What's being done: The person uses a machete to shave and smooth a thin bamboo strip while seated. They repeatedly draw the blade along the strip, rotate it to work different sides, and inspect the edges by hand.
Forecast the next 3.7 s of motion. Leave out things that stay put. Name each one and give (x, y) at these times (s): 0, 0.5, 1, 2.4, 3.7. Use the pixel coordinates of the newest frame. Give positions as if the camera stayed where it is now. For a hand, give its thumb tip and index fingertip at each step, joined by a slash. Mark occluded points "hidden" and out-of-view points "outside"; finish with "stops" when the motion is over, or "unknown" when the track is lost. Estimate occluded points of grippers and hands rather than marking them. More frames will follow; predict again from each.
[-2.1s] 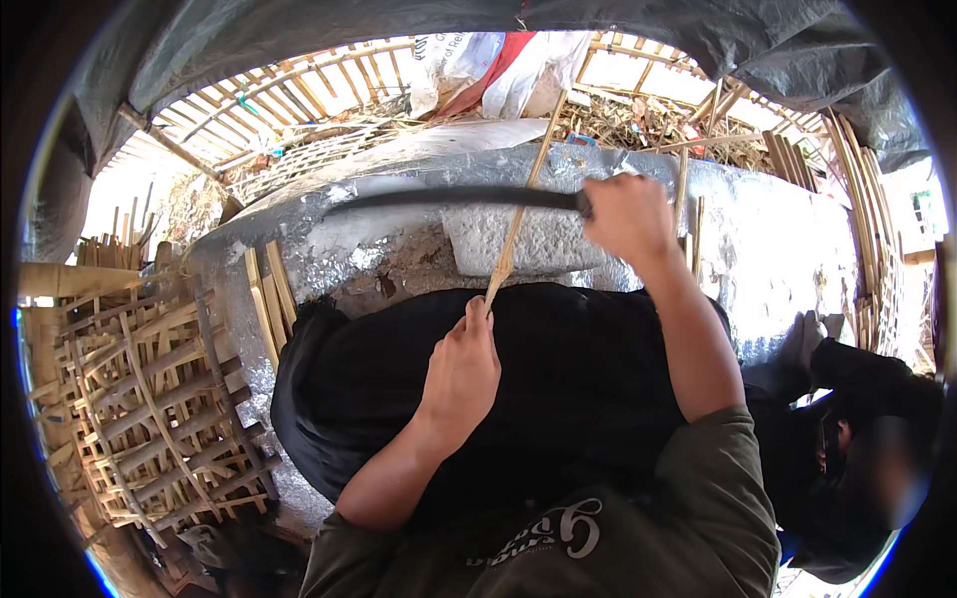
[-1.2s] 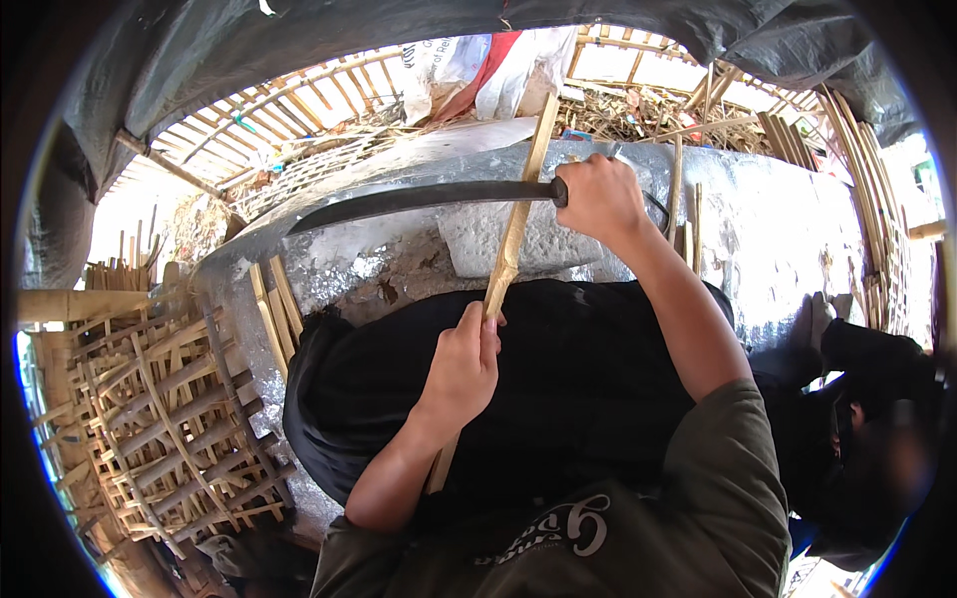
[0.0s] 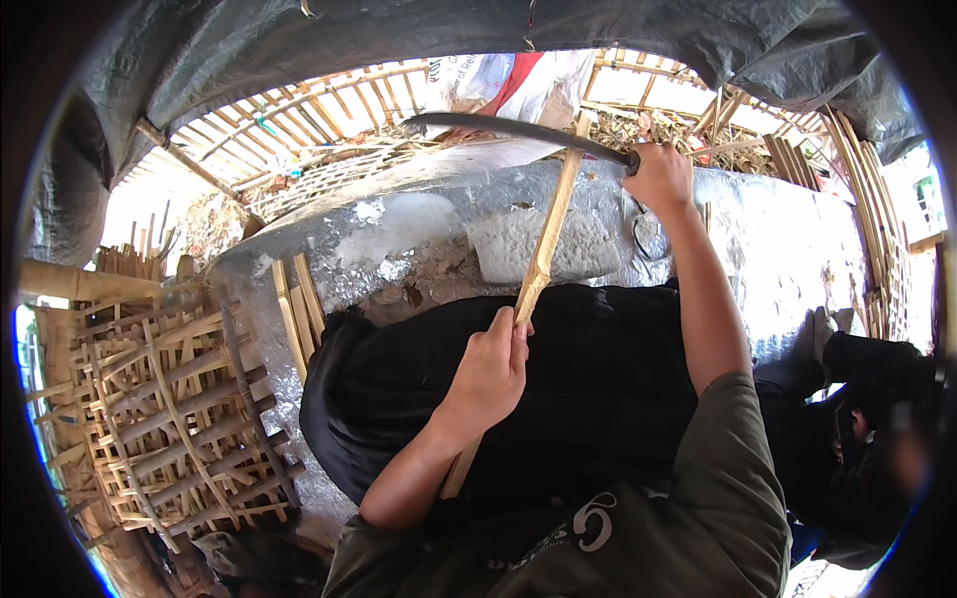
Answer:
machete: (541, 133) (546, 137) (560, 161) (611, 100) (559, 22)
thin bamboo strip: (531, 292) (523, 293) (506, 270) (544, 288) (476, 260)
left hand: (525, 322)/(525, 333) (519, 321)/(519, 328) (501, 307)/(506, 312) (541, 322)/(528, 318) (480, 268)/(494, 274)
right hand: (633, 177)/(632, 158) (631, 185)/(629, 182) (654, 196)/(659, 187) (589, 173)/(603, 183) (592, 85)/(651, 38)

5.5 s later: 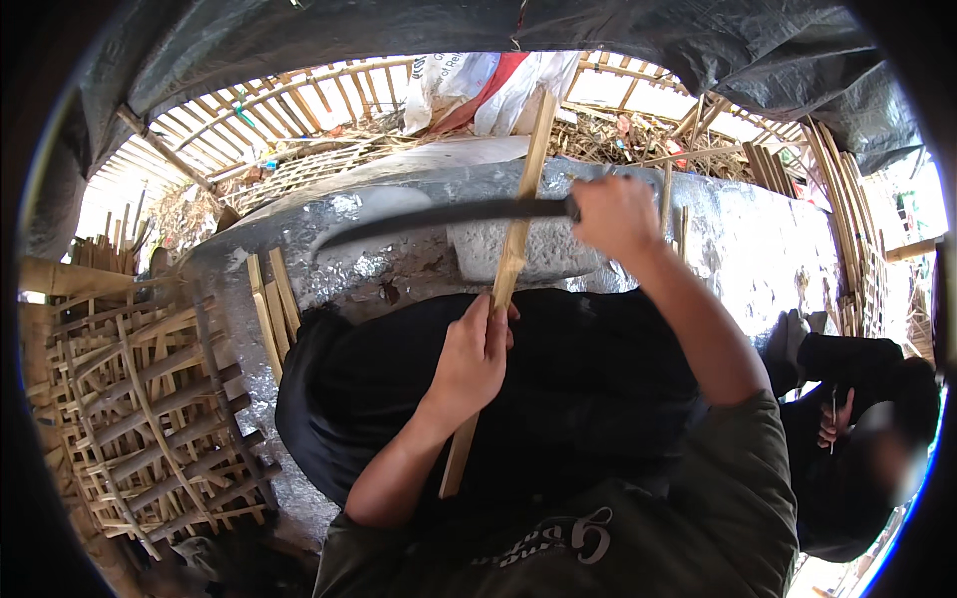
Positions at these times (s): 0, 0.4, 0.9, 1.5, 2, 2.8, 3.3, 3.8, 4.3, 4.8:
machete: (478, 211) (468, 227) (471, 199) (639, 74) (473, 191) (551, 125) (535, 145) (601, 115) (661, 103) (603, 108)
thin bamboo strip: (505, 280) (505, 270) (492, 259) (510, 266) (492, 267) (527, 279) (535, 283) (544, 297) (530, 280) (522, 270)
left hand: (503, 309)/(511, 321) (501, 310)/(506, 317) (487, 292)/(494, 299) (499, 300)/(507, 300) (496, 293)/(494, 298) (519, 313)/(525, 319) (526, 320)/(526, 325) (533, 329)/(532, 335) (520, 315)/(520, 320) (508, 301)/(515, 305)
right hand: (587, 212)/(589, 201) (584, 244)/(586, 231) (586, 198)/(586, 179) (696, 121)/(704, 116) (583, 218)/(583, 202) (646, 180)/(648, 171) (641, 191)/(644, 182) (684, 172)/(685, 164) (717, 159)/(723, 152) (642, 180)/(655, 187)

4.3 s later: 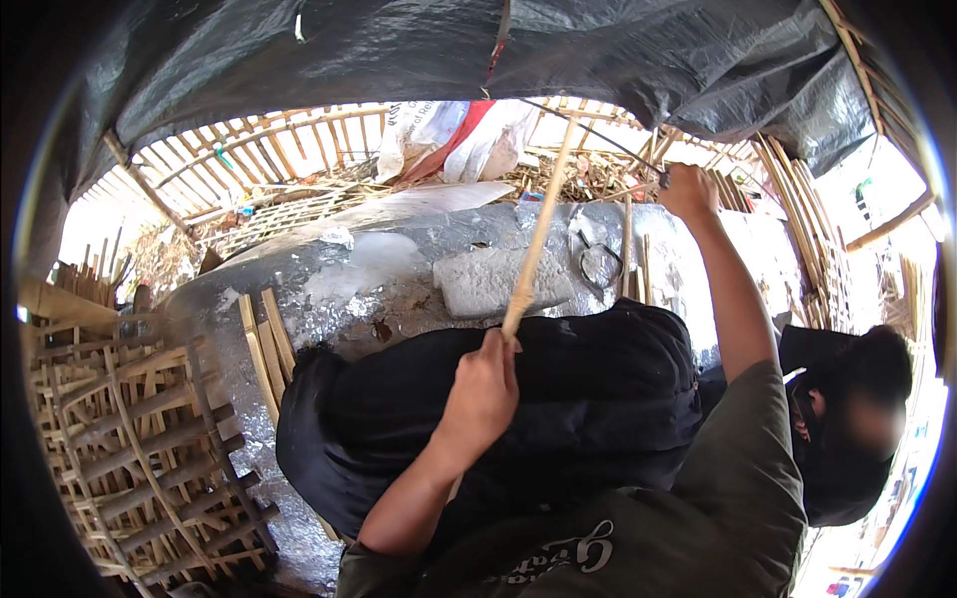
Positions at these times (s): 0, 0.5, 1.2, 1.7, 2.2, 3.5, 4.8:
machete: (613, 145) (563, 155) (435, 280) (427, 293) (433, 288) (475, 217) (468, 239)
thin bamboo strip: (514, 312) (505, 305) (493, 311) (491, 315) (489, 314) (495, 316) (509, 327)
left hand: (509, 344)/(509, 349) (496, 334)/(501, 338) (495, 332)/(489, 330) (499, 329)/(491, 334) (493, 334)/(485, 331) (495, 345)/(497, 337) (510, 362)/(504, 352)
right hand: (666, 189)/(671, 182) (601, 217)/(612, 222) (526, 288)/(523, 274) (527, 295)/(532, 288) (534, 292)/(537, 285) (556, 254)/(558, 251) (556, 259)/(557, 252)

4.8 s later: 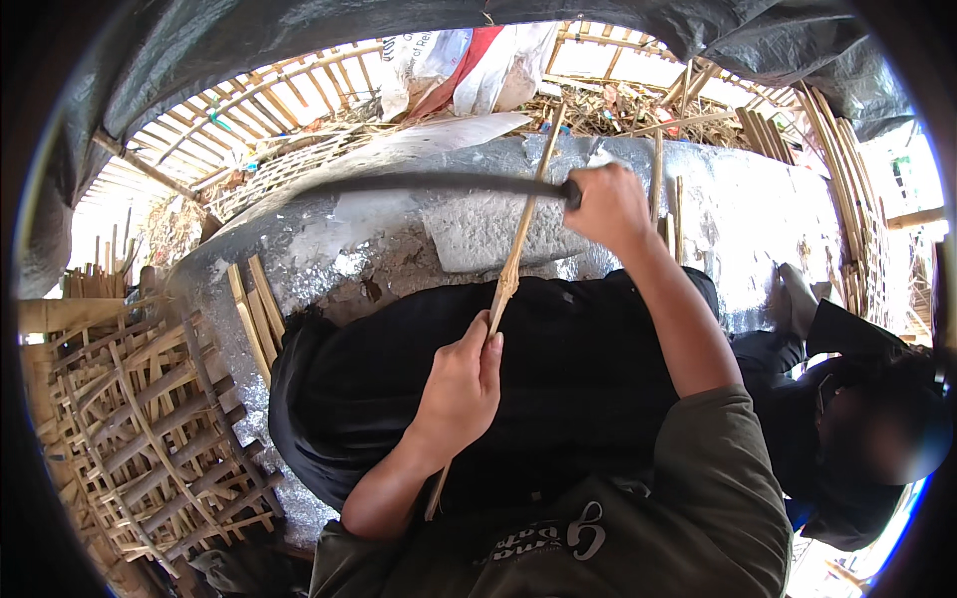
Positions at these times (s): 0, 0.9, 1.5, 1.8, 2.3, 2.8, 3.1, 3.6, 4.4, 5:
machete: (467, 181) (540, 127) (606, 64) (492, 151) (446, 186) (473, 185) (529, 114) (527, 124) (576, 92) (590, 75)
thin bamboo strip: (504, 293) (507, 304) (502, 283) (507, 287) (495, 283) (503, 297) (514, 306) (513, 312) (499, 290) (500, 279)
left hand: (503, 337)/(499, 322) (501, 344)/(496, 324) (493, 324)/(506, 309) (510, 327)/(515, 326) (495, 327)/(500, 336) (499, 339)/(502, 348) (506, 348)/(510, 356) (505, 357)/(510, 363) (490, 337)/(504, 331) (484, 322)/(507, 320)
right hand: (573, 205)/(575, 196) (597, 177)/(603, 175) (616, 143)/(632, 158) (567, 184)/(576, 180) (563, 208)/(566, 199) (583, 201)/(585, 201) (616, 177)/(620, 169) (618, 179)/(621, 170) (615, 162)/(633, 169) (618, 156)/(636, 167)

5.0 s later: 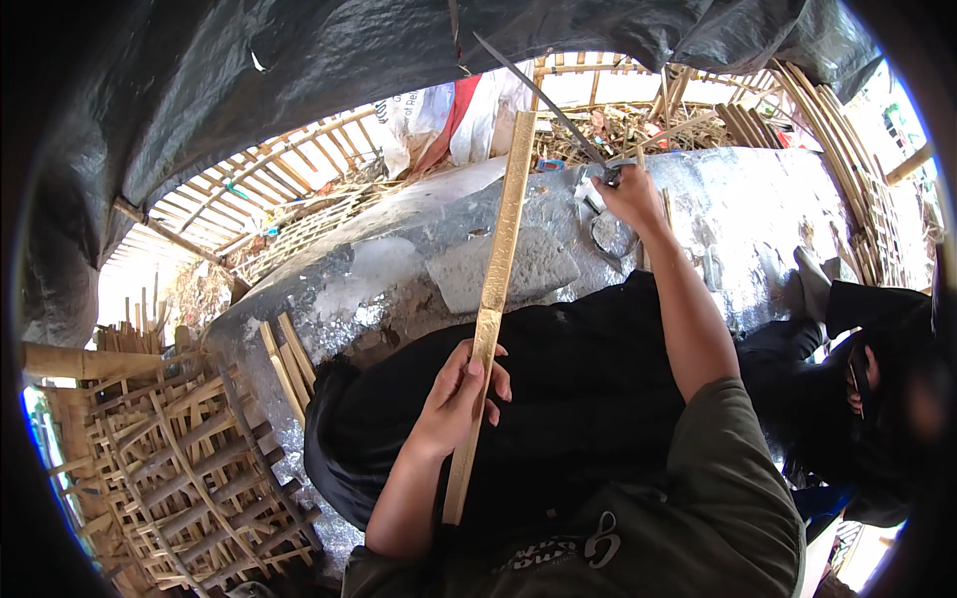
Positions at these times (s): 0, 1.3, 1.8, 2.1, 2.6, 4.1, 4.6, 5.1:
machete: (556, 112) (418, 303) (425, 279) (419, 293) (431, 240) (456, 194) (487, 169) (548, 117)
thin bamboo strip: (490, 314) (466, 326) (472, 336) (463, 327) (453, 329) (483, 339) (493, 345) (489, 333)
left hand: (479, 352)/(502, 349) (459, 345)/(483, 359) (468, 358)/(488, 370) (458, 349)/(481, 362) (451, 352)/(472, 366) (483, 377)/(484, 381) (486, 370)/(496, 376) (480, 356)/(496, 360)
right hand: (595, 183)/(615, 189) (524, 291)/(523, 279) (526, 269)/(529, 259) (529, 289)/(531, 276) (536, 256)/(536, 244) (555, 221)/(555, 218) (573, 208)/(578, 200) (575, 197)/(590, 196)

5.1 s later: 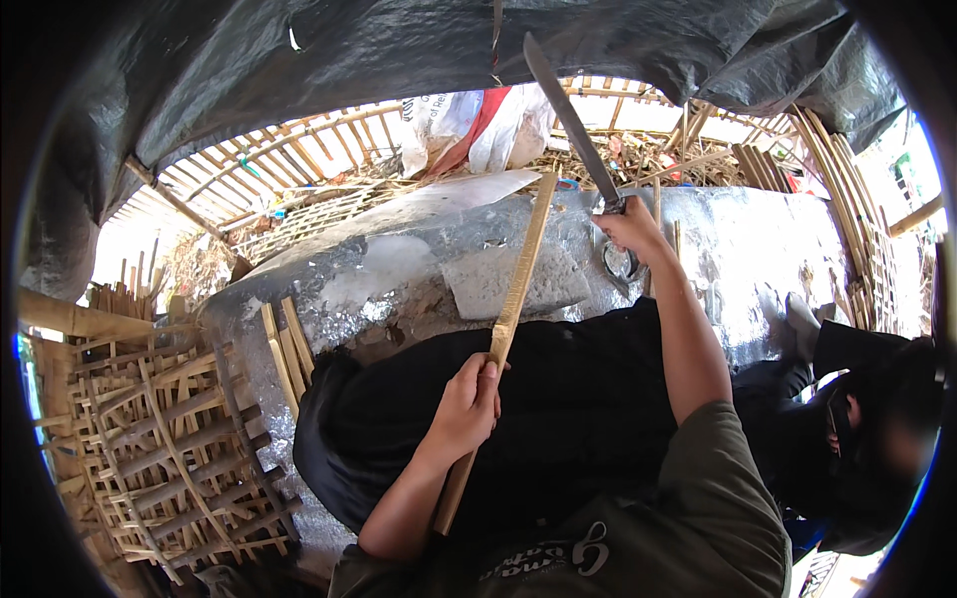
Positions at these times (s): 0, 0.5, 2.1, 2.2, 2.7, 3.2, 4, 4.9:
machete: (579, 138) (578, 140) (556, 161) (551, 163) (459, 223) (461, 245) (452, 278) (449, 285)
thin bamboo strip: (501, 341) (512, 350) (474, 332) (476, 332) (470, 324) (467, 319) (462, 325) (471, 329)
left hand: (491, 362)/(504, 368) (519, 374)/(511, 372) (470, 345)/(489, 341) (466, 346)/(489, 340) (462, 338)/(488, 329) (460, 337)/(489, 323) (454, 334)/(481, 320) (462, 340)/(489, 328)
right hand: (594, 219)/(608, 220) (591, 226)/(606, 221) (600, 239)/(606, 240) (597, 240)/(605, 239) (537, 283)/(560, 278) (541, 322)/(546, 304) (542, 346)/(546, 341) (549, 353)/(550, 354)

